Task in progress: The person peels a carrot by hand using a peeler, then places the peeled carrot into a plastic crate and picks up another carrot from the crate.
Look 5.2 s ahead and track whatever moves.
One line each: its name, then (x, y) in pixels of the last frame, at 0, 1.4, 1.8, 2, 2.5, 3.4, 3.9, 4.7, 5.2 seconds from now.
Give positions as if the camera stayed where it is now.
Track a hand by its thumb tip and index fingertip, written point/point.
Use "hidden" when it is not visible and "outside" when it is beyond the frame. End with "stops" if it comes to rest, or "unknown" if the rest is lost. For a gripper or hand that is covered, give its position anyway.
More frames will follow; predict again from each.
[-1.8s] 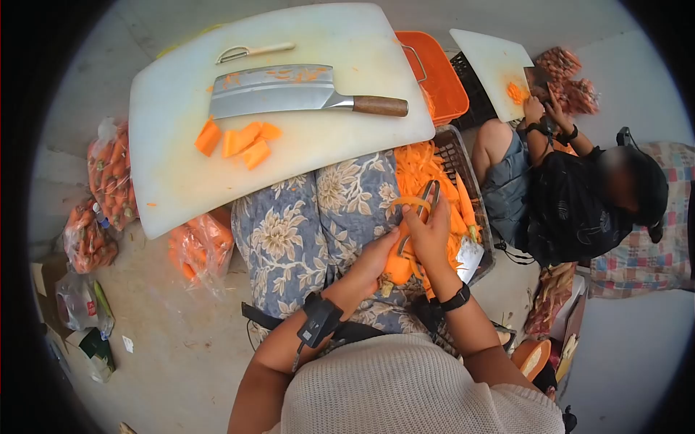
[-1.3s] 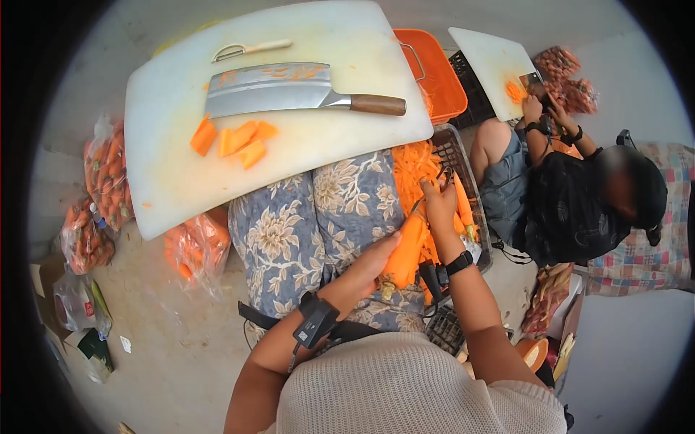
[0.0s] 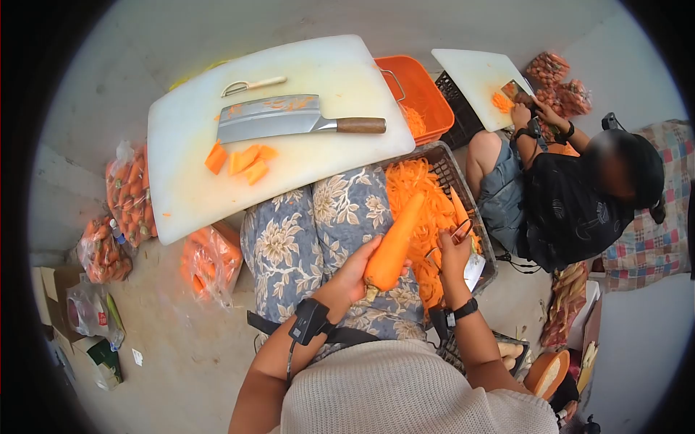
metal peeler: (451, 241) (406, 218) (410, 212) (410, 209) (419, 201) (425, 205) (428, 232) (409, 227) (427, 200)
right hand: (441, 234)/(450, 234) (394, 213)/(410, 199) (395, 204)/(409, 197) (396, 202)/(409, 199) (410, 190)/(421, 194) (416, 195)/(414, 199) (426, 221)/(430, 222) (397, 224)/(416, 209) (418, 191)/(426, 197)

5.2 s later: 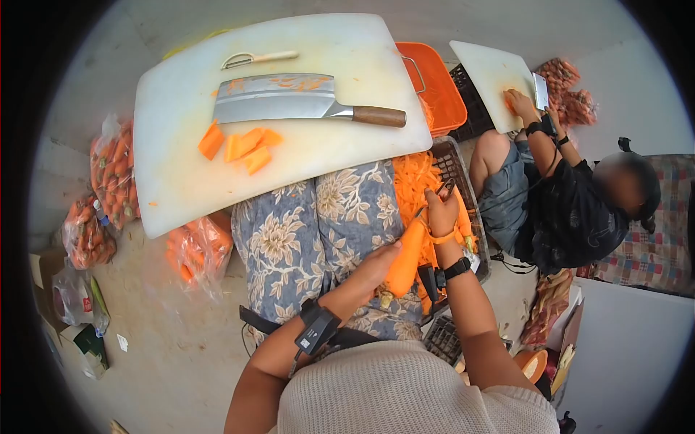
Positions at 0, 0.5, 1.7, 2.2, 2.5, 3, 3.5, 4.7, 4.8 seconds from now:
metal peeler: (435, 200) (432, 197) (414, 240) (424, 206) (428, 199) (428, 199) (432, 240) (417, 211) (418, 208)
right hand: (427, 190)/(434, 196) (424, 187)/(431, 200) (399, 238)/(424, 217) (415, 199)/(427, 199) (418, 191)/(426, 197) (419, 188)/(419, 194) (420, 230)/(415, 232) (404, 205)/(416, 203) (407, 201)/(417, 200)

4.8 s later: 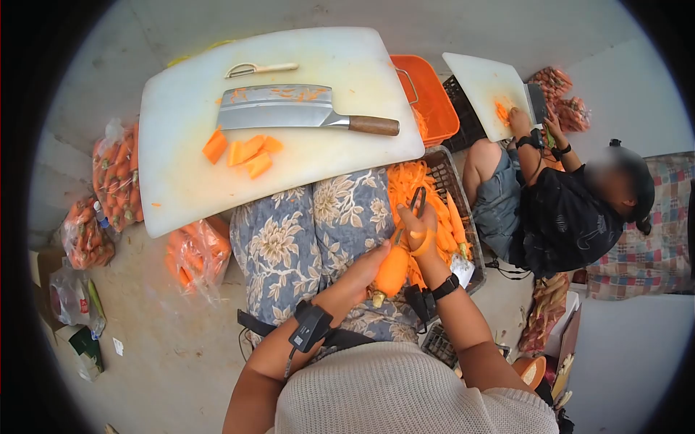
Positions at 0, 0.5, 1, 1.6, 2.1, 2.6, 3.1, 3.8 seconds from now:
metal peeler: (412, 214) (420, 200) (414, 206) (415, 235) (428, 249) (409, 237) (418, 210) (418, 206)
right hand: (400, 206)/(411, 206) (413, 193)/(416, 201) (407, 194)/(404, 200) (408, 227)/(406, 232) (422, 245)/(435, 237) (401, 231)/(418, 217) (410, 202)/(420, 205) (409, 198)/(408, 203)

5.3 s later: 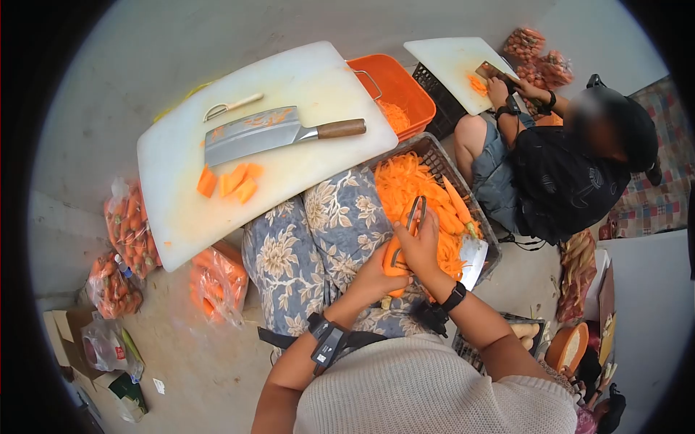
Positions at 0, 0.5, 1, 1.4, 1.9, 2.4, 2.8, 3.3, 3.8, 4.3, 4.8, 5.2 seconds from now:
large carrot: (401, 254) (400, 252) (401, 250) (403, 248) (405, 248) (405, 256) (404, 254) (410, 249) (394, 247) stops
metal peeler: (408, 230) (415, 206) (422, 194) (435, 223) (447, 219) (428, 213) (424, 203) (437, 208) (432, 228) (405, 243) (395, 236) (396, 229)
left hand: (411, 280)/(405, 241) (413, 276)/(401, 243) (413, 274)/(404, 242) (407, 284)/(397, 247) (412, 282)/(401, 244) (412, 284)/(398, 244) (414, 279)/(402, 244) (411, 282)/(401, 247) (383, 256)/(396, 249) (379, 240)/(397, 243) stops
right hand: (398, 226)/(415, 215) (405, 202)/(420, 201) (413, 191)/(422, 196) (424, 223)/(434, 222) (435, 214)/(446, 212) (419, 210)/(437, 204) (415, 199)/(427, 200) (426, 204)/(431, 207) (423, 224)/(430, 227) (394, 240)/(415, 223) (383, 233)/(404, 216) (382, 227)/(401, 216)

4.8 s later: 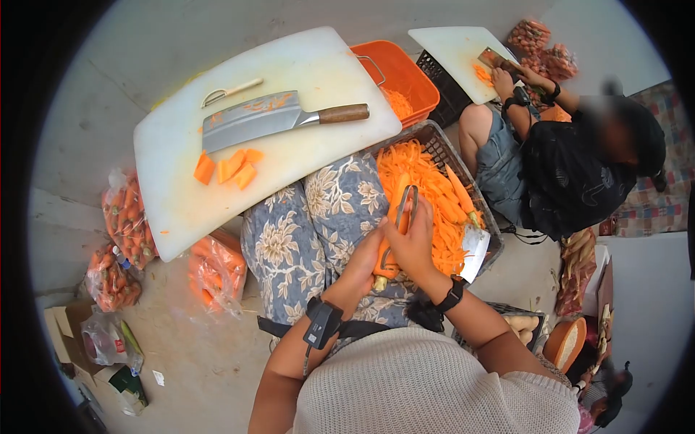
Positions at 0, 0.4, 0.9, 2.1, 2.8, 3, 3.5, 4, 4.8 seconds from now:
large carrot: (393, 231) (393, 235) (397, 243) (397, 238) (397, 241) (397, 242) (401, 245) (402, 240) (394, 234)
metal peeler: (399, 224) (399, 217) (418, 182) (435, 210) (398, 220) (403, 211) (415, 192) (417, 183) (437, 213)
left hand: (381, 222)/(397, 227) (382, 223)/(397, 225) (386, 230)/(399, 236) (384, 231)/(403, 235) (386, 231)/(397, 231) (381, 229)/(394, 230) (407, 242)/(403, 230) (403, 241)/(405, 232) (378, 227)/(403, 235)
right hand: (386, 221)/(408, 203) (386, 214)/(405, 203) (408, 180)/(422, 178) (423, 206)/(426, 207) (384, 219)/(404, 208) (387, 209)/(406, 200) (402, 190)/(414, 192) (403, 178)/(408, 186) (425, 207)/(436, 199)

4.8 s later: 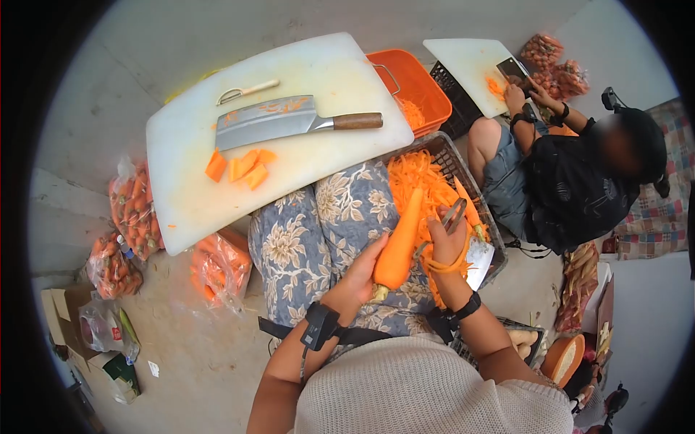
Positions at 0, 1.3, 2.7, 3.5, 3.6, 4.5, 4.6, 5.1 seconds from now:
metal peeler: (444, 225) (425, 197) (431, 228) (409, 223) (410, 221) (428, 196) (426, 196) (438, 233)
left hand: (385, 235)/(410, 245) (398, 241)/(406, 243) (389, 240)/(408, 244) (387, 233)/(401, 237) (388, 232)/(402, 237) (407, 249)/(406, 241) (406, 246)/(405, 240) (390, 246)/(403, 245)
right hand: (432, 218)/(444, 210) (415, 190)/(424, 194) (425, 219)/(428, 219) (397, 220)/(409, 213) (396, 217)/(408, 210) (421, 191)/(426, 196) (415, 191)/(421, 194) (424, 223)/(427, 223)

